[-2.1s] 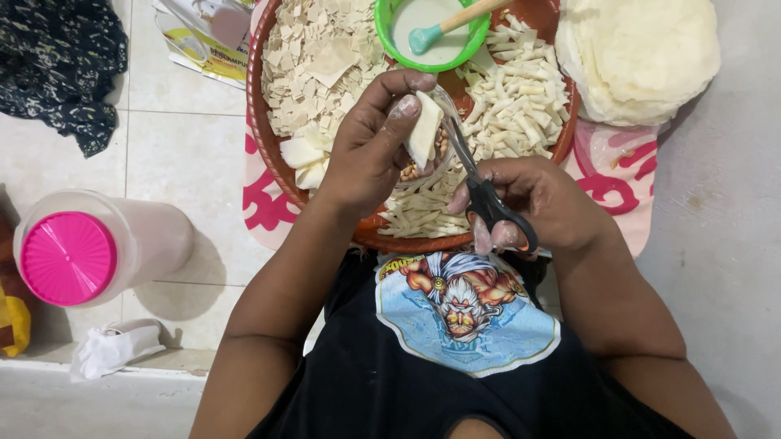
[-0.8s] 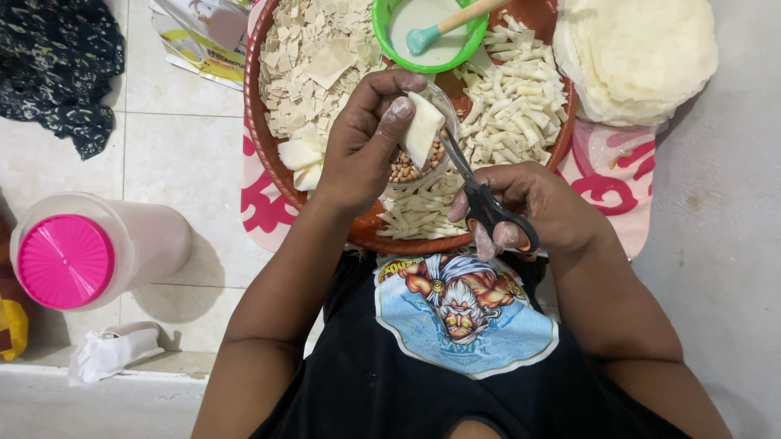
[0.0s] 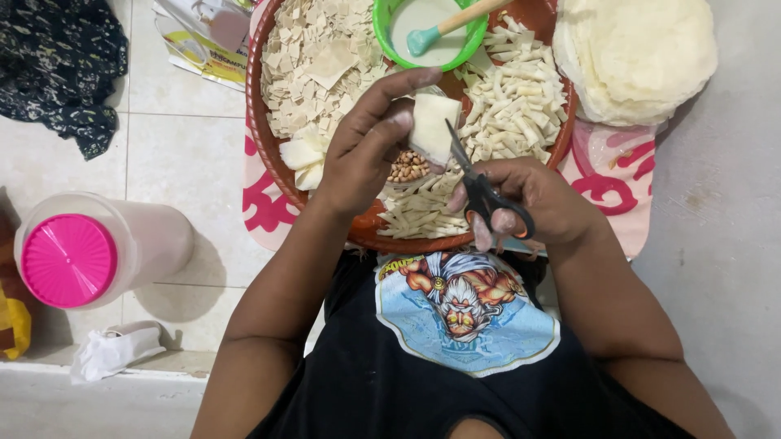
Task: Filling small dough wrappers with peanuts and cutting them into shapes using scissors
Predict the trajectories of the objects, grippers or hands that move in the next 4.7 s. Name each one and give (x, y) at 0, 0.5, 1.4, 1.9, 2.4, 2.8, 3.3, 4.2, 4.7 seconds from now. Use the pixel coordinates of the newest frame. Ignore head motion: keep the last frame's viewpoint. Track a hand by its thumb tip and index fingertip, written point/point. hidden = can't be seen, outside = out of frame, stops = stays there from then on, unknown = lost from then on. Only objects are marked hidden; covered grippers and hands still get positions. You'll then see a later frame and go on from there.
black and orange scissors: (480, 189) (495, 183) (487, 181) (488, 118) (468, 96) (500, 82) (512, 122) (501, 206) (488, 203)
small layered dough wrapper: (433, 127) (444, 128) (401, 114) (418, 126) (417, 123) (433, 109) (426, 100) (438, 115) (462, 130)
left hand: (407, 124)/(428, 76) (433, 165)/(448, 89) (376, 89)/(379, 33) (394, 143)/(462, 55) (396, 134)/(479, 13) (425, 130)/(425, 86) (413, 95)/(444, 88) (425, 91)/(454, 107) (453, 110)/(473, 130)
right hand: (497, 225)/(459, 207) (525, 210)/(472, 202) (513, 210)/(465, 200) (454, 166)/(479, 98) (440, 145)/(459, 86) (456, 129)/(493, 83) (462, 169)/(497, 114) (499, 248)/(492, 215) (486, 244)/(476, 211)

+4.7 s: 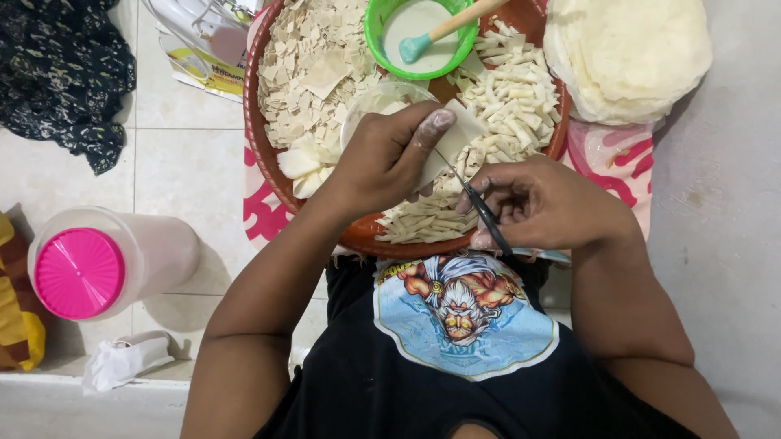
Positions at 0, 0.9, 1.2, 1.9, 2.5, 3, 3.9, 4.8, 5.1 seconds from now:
black and orange scissors: (481, 207) (491, 207) (493, 208) (498, 209) (492, 209) (491, 214) (508, 193) (502, 204) (503, 204)
small layered dough wrapper: (451, 137) (448, 152) (444, 155) (451, 154) (455, 160) (462, 173) (417, 136) (424, 149) (428, 153)
left hand: (438, 118)/(460, 136) (428, 176)/(464, 110) (431, 182)/(468, 105) (429, 184)/(464, 135) (427, 197)/(475, 146) (424, 211)/(482, 158) (404, 131)/(416, 115) (414, 147)/(418, 137) (420, 153)/(426, 141)
right hand: (480, 248)/(470, 216) (505, 248)/(473, 219) (507, 251)/(473, 216) (512, 249)/(479, 220) (508, 249)/(477, 220) (508, 256)/(478, 229) (539, 237)/(480, 217) (542, 250)/(475, 232) (547, 251)/(475, 233)

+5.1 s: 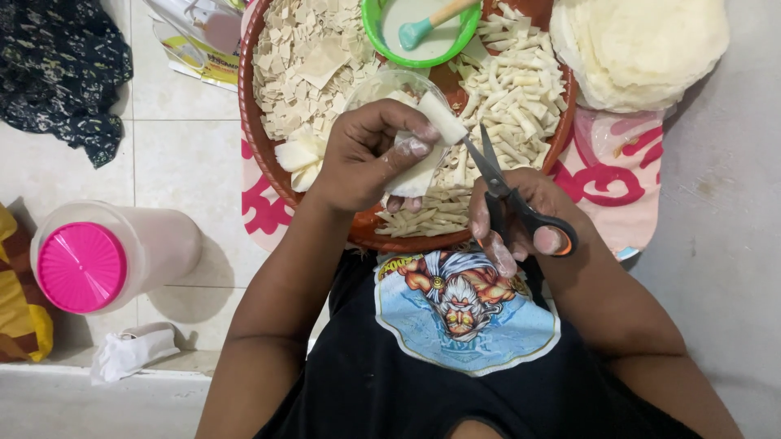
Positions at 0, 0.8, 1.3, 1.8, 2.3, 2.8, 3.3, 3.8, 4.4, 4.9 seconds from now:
black and orange scissors: (508, 198) (509, 208) (499, 201) (513, 155) (529, 145) (527, 143) (521, 142) (461, 119) (482, 112) (492, 105)
small layered dough wrapper: (430, 144) (456, 171) (455, 177) (439, 143) (425, 117) (425, 117) (425, 117) hidden hidden hidden
thin pale dough wrapper: hidden hidden hidden hidden hidden (308, 152) (302, 141) (415, 140) (436, 138) (437, 136)
left hand: (421, 145)/(427, 132) (440, 174)/(458, 171) (432, 181)/(454, 183) (387, 146)/(428, 109) (304, 184)/(308, 154) (288, 170)/(294, 156) (277, 149)/(280, 135) (388, 144)/(401, 126) (412, 143)/(430, 136) (418, 142)/(430, 143)
right hand: (554, 247)/(478, 228) (555, 251)/(490, 240) (527, 248)/(476, 228) (522, 196)/(484, 172) (527, 175)/(500, 154) (526, 172)/(497, 153) (514, 168)/(494, 147) (427, 157)/(448, 113) (459, 157)/(470, 110) (468, 148)/(479, 102)

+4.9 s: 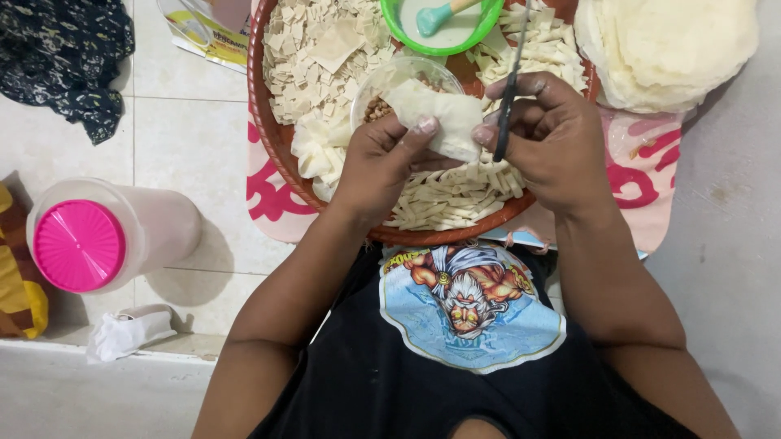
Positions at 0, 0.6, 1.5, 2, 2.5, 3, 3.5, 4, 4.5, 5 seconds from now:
black and orange scissors: (509, 95) (530, 172) (527, 162) (541, 182) (559, 199) (556, 214) (550, 225) (552, 224) (554, 226) (542, 232)
thin pale dough wrapper: (449, 126) (427, 113) (436, 142) (458, 149) (482, 160) (482, 175) (475, 190) (476, 187) (477, 195) (480, 212)
left hand: (429, 131)/(441, 133) (406, 129)/(423, 94) (434, 123)/(442, 102) (448, 159)/(454, 172) (484, 188)/(501, 125) (485, 190)/(492, 167) (480, 206)/(486, 188) (474, 197)/(482, 182) (473, 204)/(480, 191) (485, 226)/(472, 215)
right hand: (481, 139)/(495, 92) (563, 215)/(496, 188) (598, 141)/(506, 190) (602, 204)/(503, 228) (632, 245)/(520, 232) (613, 264)/(524, 242) (604, 276)/(534, 259) (610, 273)/(537, 256) (612, 276)/(539, 257) (603, 279)/(529, 265)

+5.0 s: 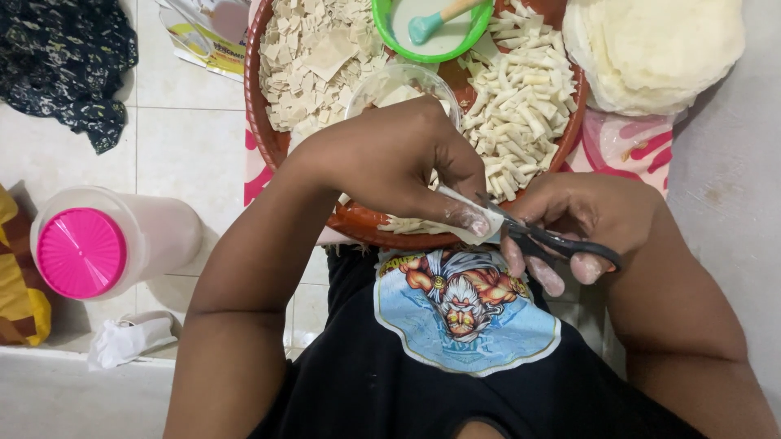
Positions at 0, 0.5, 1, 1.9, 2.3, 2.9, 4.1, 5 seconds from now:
black and orange scissors: (531, 235) (534, 219) (536, 216) (530, 155) (521, 141) (521, 142) (481, 174) (500, 206)
thin pale dough wrapper: (471, 217) (473, 173) (482, 188) (396, 124) (396, 124) (396, 124) hidden hidden
thin translucent dough wrapper: hidden hidden hidden hidden (311, 150) (316, 153) (438, 144) (455, 129)
left hand: (473, 229)/(461, 219) (466, 195)/(480, 172) (467, 193)/(467, 183) (308, 135)/(307, 117) (298, 160)/(304, 139) (322, 150)/(322, 144) (427, 155)/(422, 133) (408, 187)/(462, 105)
right hand: (590, 280)/(520, 268) (564, 265)/(518, 245) (572, 261)/(515, 245) (526, 196)/(503, 171) (501, 178)/(492, 152) (499, 176)/(492, 151) (476, 204)/(463, 180) (507, 249)/(477, 219)

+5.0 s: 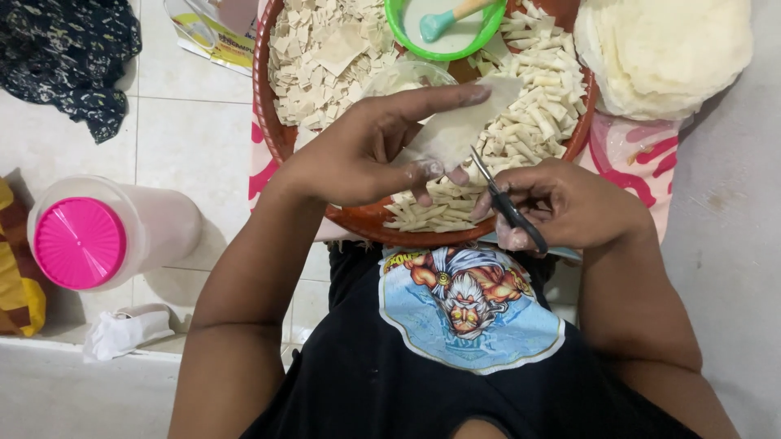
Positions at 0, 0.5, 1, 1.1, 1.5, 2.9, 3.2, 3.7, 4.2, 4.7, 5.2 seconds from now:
black and orange scissors: (505, 204) (507, 210) (502, 207) (502, 209) (500, 208) (514, 186) (516, 182) (510, 186) (471, 188) (486, 201) (495, 205)
thin translucent dough wrapper: (464, 124) (481, 140) (488, 142) (488, 144) (487, 153) (390, 125) stops
small translucent dough wrapper: hidden hidden hidden hidden hidden hidden (308, 151) (302, 142) (404, 107) (422, 134) (431, 144)
left hand: (415, 182)/(474, 100) (421, 189)/(492, 115) (423, 192)/(506, 121) (424, 192)/(504, 123) (429, 198)/(513, 136) (301, 171)/(311, 137) (294, 156)/(299, 141) (299, 137)/(297, 133) (380, 123)/(386, 83) (409, 123)/(416, 110) (428, 123)/(430, 127)
right hand: (511, 247)/(481, 217) (518, 255)/(485, 225) (513, 256)/(487, 222) (514, 255)/(487, 226) (516, 250)/(486, 220) (509, 232)/(489, 196) (506, 229)/(490, 194) (500, 231)/(482, 194) (471, 234)/(447, 200) (503, 251)/(464, 223) (523, 256)/(467, 230)

